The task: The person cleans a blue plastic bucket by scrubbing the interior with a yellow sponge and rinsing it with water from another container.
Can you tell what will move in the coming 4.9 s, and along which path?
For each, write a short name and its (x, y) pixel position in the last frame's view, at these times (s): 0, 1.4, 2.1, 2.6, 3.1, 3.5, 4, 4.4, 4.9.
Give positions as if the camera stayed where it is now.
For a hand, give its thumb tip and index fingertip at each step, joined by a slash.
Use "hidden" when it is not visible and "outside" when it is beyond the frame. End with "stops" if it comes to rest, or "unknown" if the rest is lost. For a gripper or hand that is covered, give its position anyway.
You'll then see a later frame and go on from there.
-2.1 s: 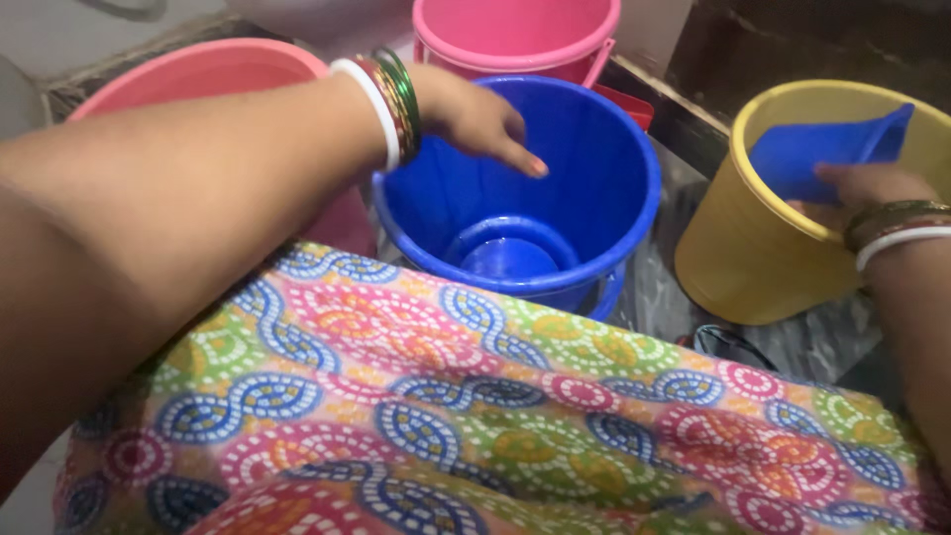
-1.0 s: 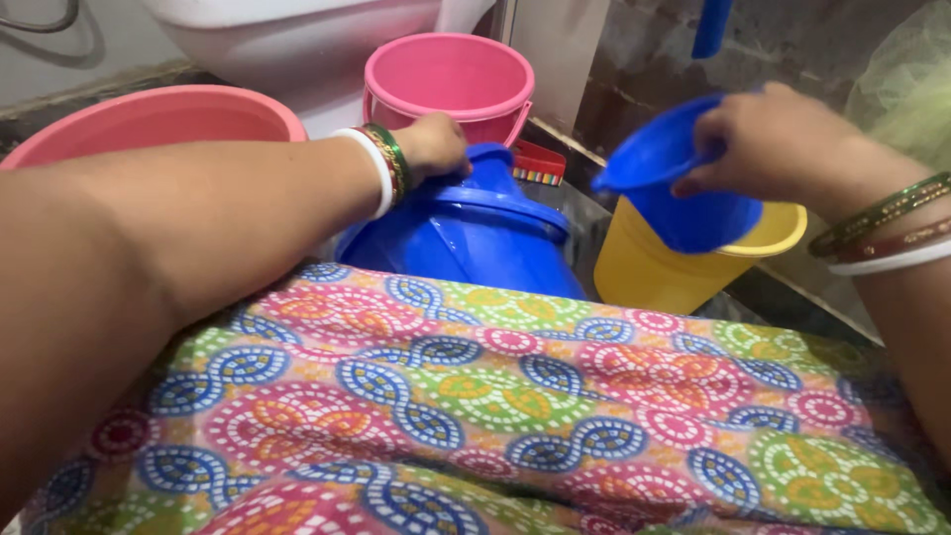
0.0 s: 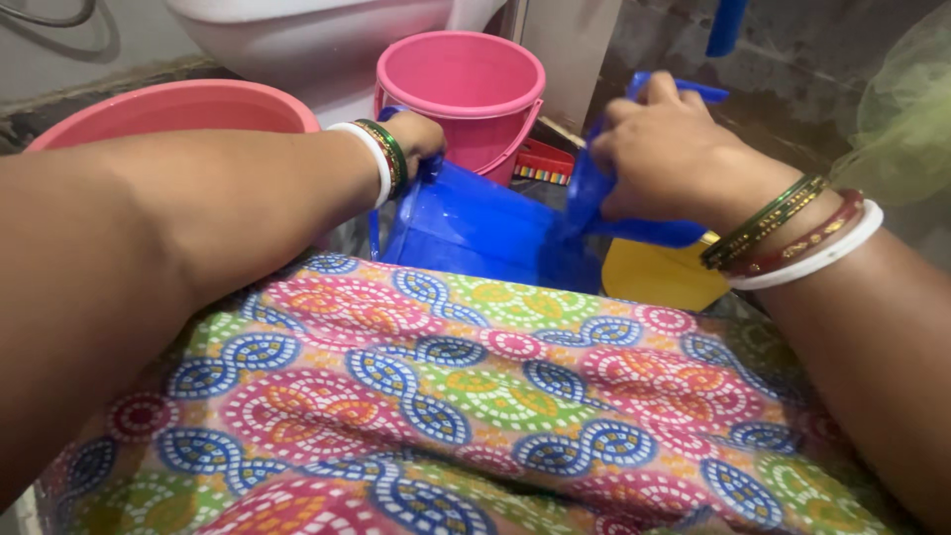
blue plastic bucket: (487, 230) (537, 119) (479, 207) (527, 255) (498, 223) (509, 208) (525, 212) (518, 213) (509, 213)
blue plastic mug: (632, 186) (765, 216) stops
yellow and green scrub brush: hidden hidden hidden hidden hidden hidden (665, 352) (653, 351) (650, 313)
left hand: (440, 151)/(438, 157) (394, 37)/(395, 43) (471, 106)/(453, 83) (540, 247)/(593, 223) (506, 151)/(468, 99) (458, 129)/(470, 112) (494, 120)/(536, 78) (502, 115)/(521, 103) (487, 118)/(514, 99)
right hand: (618, 216)/(612, 170) (654, 142)/(625, 176) (597, 280)/(597, 298) (673, 169)/(664, 200) (580, 310)/(591, 323) (644, 314)/(669, 321) (664, 352)/(681, 328) (649, 374)/(671, 346) (664, 288)/(661, 305)

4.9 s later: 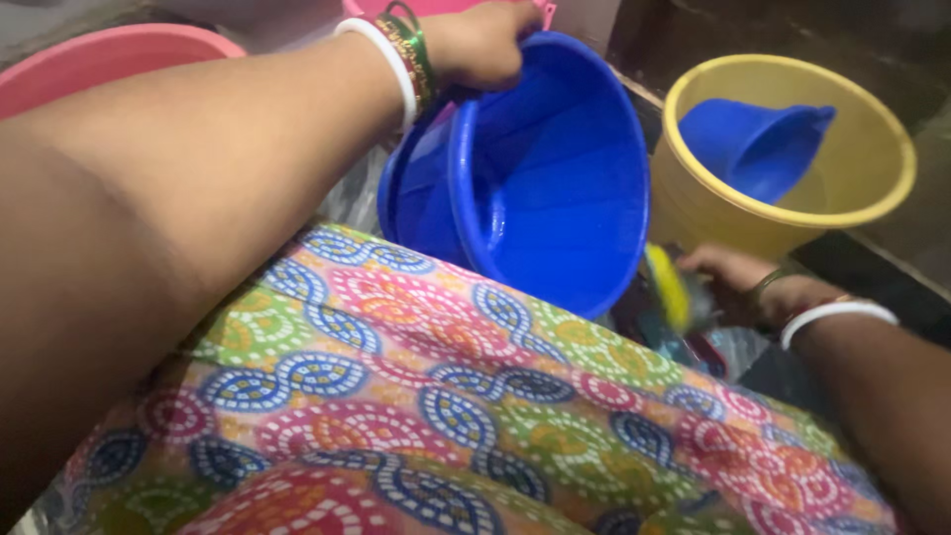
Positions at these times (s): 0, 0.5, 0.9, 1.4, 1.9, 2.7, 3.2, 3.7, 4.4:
blue plastic bucket: (520, 178) (499, 176) (523, 192) (519, 201) (532, 210) (540, 198) (528, 195) (517, 194) (543, 204)
yellow and green scrub brush: (672, 288) (596, 224) (548, 258) (519, 286) (493, 311) (527, 287) (592, 268) (563, 262) (472, 289)
left hand: (498, 69)/(528, 47) (479, 87)/(515, 51) (498, 115)/(525, 70) (479, 98)/(506, 46) (516, 111)/(546, 58) (496, 78)/(520, 43) (505, 78)/(534, 50) (518, 98)/(555, 71) (496, 92)/(525, 42)
right hand: (683, 259)/(677, 276) (611, 179)/(577, 208) (562, 278)/(559, 254) (512, 297)/(510, 278) (482, 303)/(474, 294) (513, 300)/(516, 282) (598, 302)/(589, 271) (578, 281)/(568, 273) (450, 285)/(444, 291)

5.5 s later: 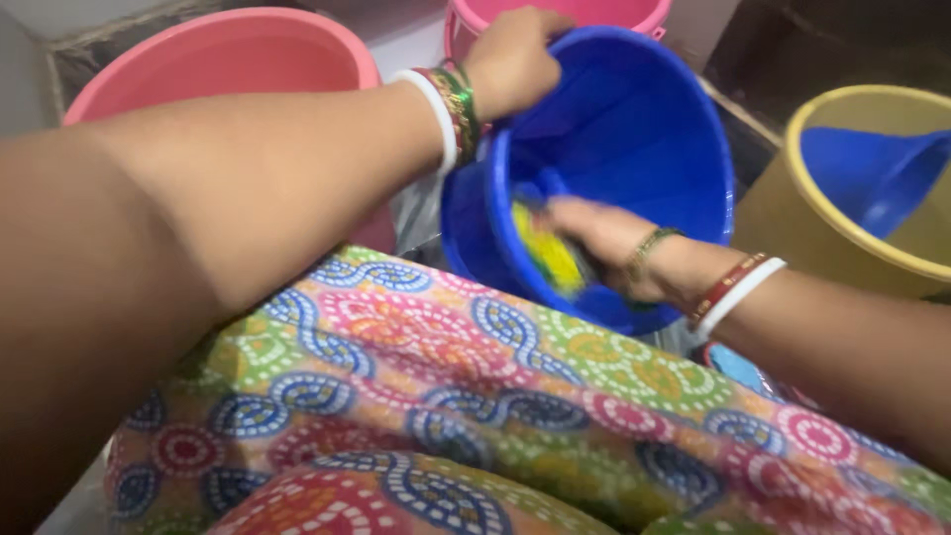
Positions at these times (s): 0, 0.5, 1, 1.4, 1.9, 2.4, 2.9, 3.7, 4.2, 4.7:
blue plastic bucket: (591, 175) (563, 173) (583, 176) (565, 176) (595, 182) (604, 176) (602, 184) (579, 185) (581, 195) (581, 207)
blue plastic mug: (874, 175) (874, 175) (874, 175) (874, 175) (874, 175) (874, 175) (874, 175) (795, 162) (836, 187) (844, 191)
yellow and green scrub brush: (550, 248) (773, 300) (734, 349) (759, 320) (613, 277) (570, 284) (577, 270) (529, 256) stops
left hand: (556, 56)/(578, 25) (537, 62)/(565, 31) (516, 107)/(536, 94) (528, 91)/(535, 85) (557, 80)/(572, 46) (555, 83)/(585, 33) (549, 70)/(580, 16) (538, 72)/(578, 31) (534, 83)/(578, 40) (549, 87)/(593, 42)
right hand: (539, 258)/(532, 262) (763, 292)/(742, 280) (718, 386)/(744, 332) (758, 297)/(764, 296) (599, 232)/(581, 248) (544, 283)/(545, 275) (585, 298)/(603, 263) (733, 100)/(748, 116) (659, 204)/(676, 210) (609, 208)/(599, 201)

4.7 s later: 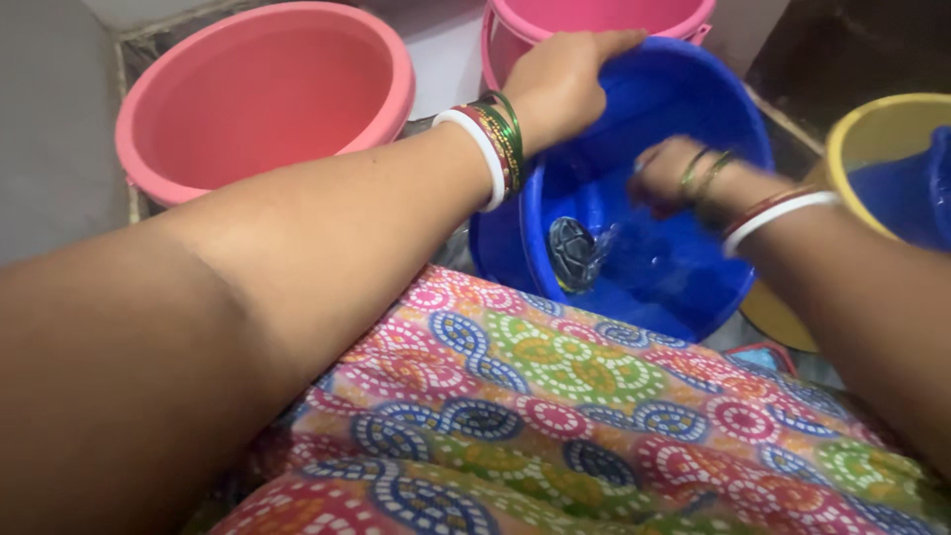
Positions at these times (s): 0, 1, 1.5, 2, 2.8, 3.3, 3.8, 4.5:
blue plastic bucket: (624, 201) (658, 180) (659, 194) (672, 201) (630, 162) (625, 160) (652, 175) (660, 190)
yellow and green scrub brush: (572, 254) (611, 236) (605, 220) (624, 223) (575, 225) (578, 226) (583, 241) (590, 283)
left hand: (591, 78)/(637, 29) (619, 82)/(671, 22) (610, 90)/(673, 32) (619, 95)/(682, 39) (575, 60)/(616, 8) (570, 59)/(610, 11) (612, 64)/(653, 18) (629, 70)/(686, 11)
right hand: (650, 198)/(640, 191) (609, 252)/(602, 236) (590, 253)/(588, 240) (599, 282)/(593, 257) (585, 260)/(586, 269) (578, 263)/(571, 258) (572, 258)/(573, 268) (581, 282)/(581, 263)

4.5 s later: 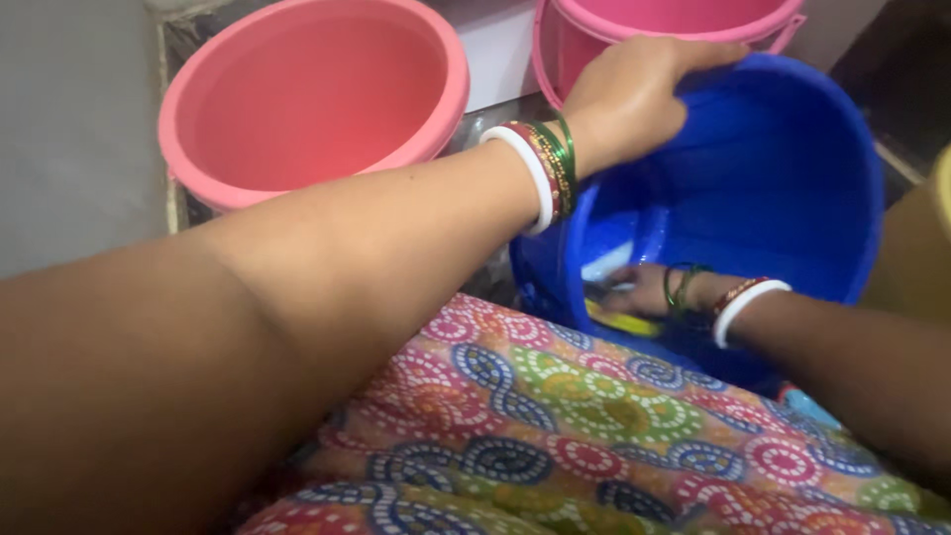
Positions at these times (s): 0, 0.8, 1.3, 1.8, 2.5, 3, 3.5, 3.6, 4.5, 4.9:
blue plastic bucket: (706, 223) (716, 235) (714, 233) (671, 228) (706, 228) (731, 253) (720, 250) (719, 248) (726, 258) (719, 249)
yellow and green scrub brush: (620, 308) (626, 287) (643, 296) (611, 254) (632, 281) (626, 301) (581, 301) (597, 305) (586, 308) (611, 307)
left hand: (686, 96)/(754, 41) (678, 110)/(725, 16) (620, 166)/(584, 142) (631, 110)/(660, 92) (638, 114)/(669, 97) (684, 134)/(716, 119) (690, 135)/(724, 114) (683, 137)/(723, 111) (691, 141)/(735, 107) (681, 132)/(718, 102)
right hand: (606, 301)/(607, 280) (629, 299)/(625, 283) (620, 280)/(631, 293) (609, 290)/(602, 267) (623, 319)/(624, 283) (620, 330)/(614, 300) (575, 305)/(566, 274) (617, 336)/(587, 300) (566, 302)/(560, 281) (611, 337)/(597, 308)

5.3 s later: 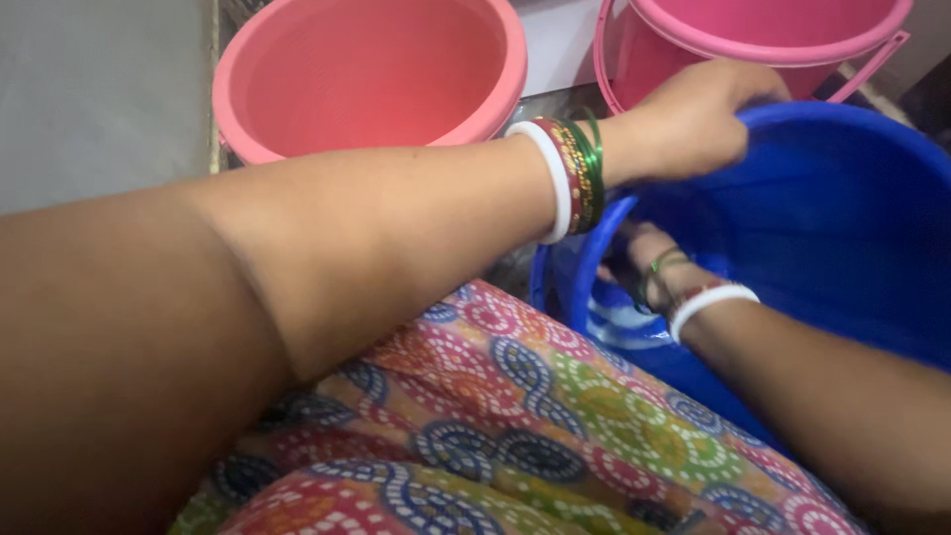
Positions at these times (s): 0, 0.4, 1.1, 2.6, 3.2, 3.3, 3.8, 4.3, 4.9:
blue plastic bucket: (758, 270) (771, 276) (804, 261) (731, 275) (726, 278) (739, 270) (738, 278) (749, 272) (759, 263)
yellow and green scrub brush: (624, 260) (619, 319) (678, 308) hidden hidden hidden hidden hidden (660, 282)
left hand: (738, 139)/(783, 114) (749, 153)/(804, 121) (674, 219)/(640, 236) (666, 165)/(670, 157) (687, 172)/(684, 169) (699, 161)/(692, 162) (716, 159)/(725, 152) (741, 150)/(751, 145) (754, 136)/(762, 120)
right hand: (596, 292)/(595, 288) (611, 313)/(608, 291) (660, 309)/(669, 306) (547, 342)/(548, 322) (546, 351)/(552, 314) (559, 321)/(570, 289) (557, 307)/(570, 298) (581, 310)/(584, 295) (645, 267)/(651, 261)

